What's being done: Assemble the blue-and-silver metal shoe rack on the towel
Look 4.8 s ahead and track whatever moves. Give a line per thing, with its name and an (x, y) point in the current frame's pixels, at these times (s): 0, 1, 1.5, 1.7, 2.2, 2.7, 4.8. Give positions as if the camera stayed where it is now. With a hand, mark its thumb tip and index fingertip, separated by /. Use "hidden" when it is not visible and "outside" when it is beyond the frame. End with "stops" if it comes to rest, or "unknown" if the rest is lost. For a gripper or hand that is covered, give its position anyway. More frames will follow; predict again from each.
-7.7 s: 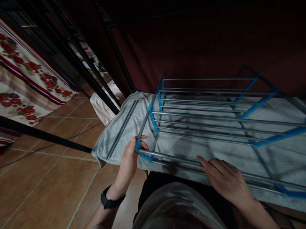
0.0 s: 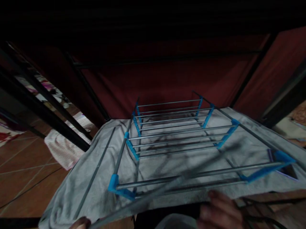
silver metal rod: hidden (184, 198) (183, 198) (183, 199) (199, 194) (200, 190) (200, 183)

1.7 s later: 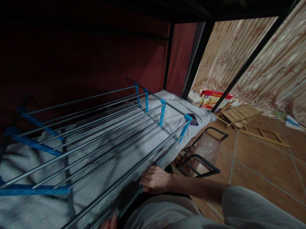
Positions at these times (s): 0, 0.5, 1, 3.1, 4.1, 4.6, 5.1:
blue-and-silver metal shoe rack: (103, 140) (103, 140) (107, 148) (114, 138) (120, 137) (122, 136) (119, 137)
silver metal rod: (139, 193) (148, 180) (151, 174) (151, 167) (153, 163) (154, 161) (148, 166)
right hand: (142, 191)/(145, 184) (137, 200)/(131, 197) (136, 193)/(133, 191) (140, 183)/(135, 182) (137, 179)/(135, 179) (140, 178)/(138, 178) (140, 189)/(130, 195)

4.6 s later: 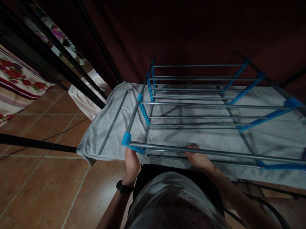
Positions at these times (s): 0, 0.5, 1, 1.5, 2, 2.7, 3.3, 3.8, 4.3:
blue-and-silver metal shoe rack: (197, 113) (197, 112) (198, 110) (198, 110) (195, 109) (196, 109) (196, 108) (196, 109) (190, 110)
right hand: (187, 155)/(185, 153) (189, 164)/(179, 160) (191, 172)/(180, 168) (182, 133)/(175, 127) (174, 119)/(172, 113) (171, 121)/(171, 121) stops

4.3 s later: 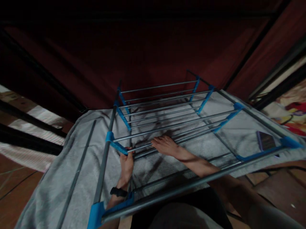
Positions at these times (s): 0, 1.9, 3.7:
blue-and-silver metal shoe rack: (170, 130) (165, 123) (166, 123)
right hand: (153, 146)/(154, 145) (159, 145)/(154, 142) (183, 133)/(184, 131)

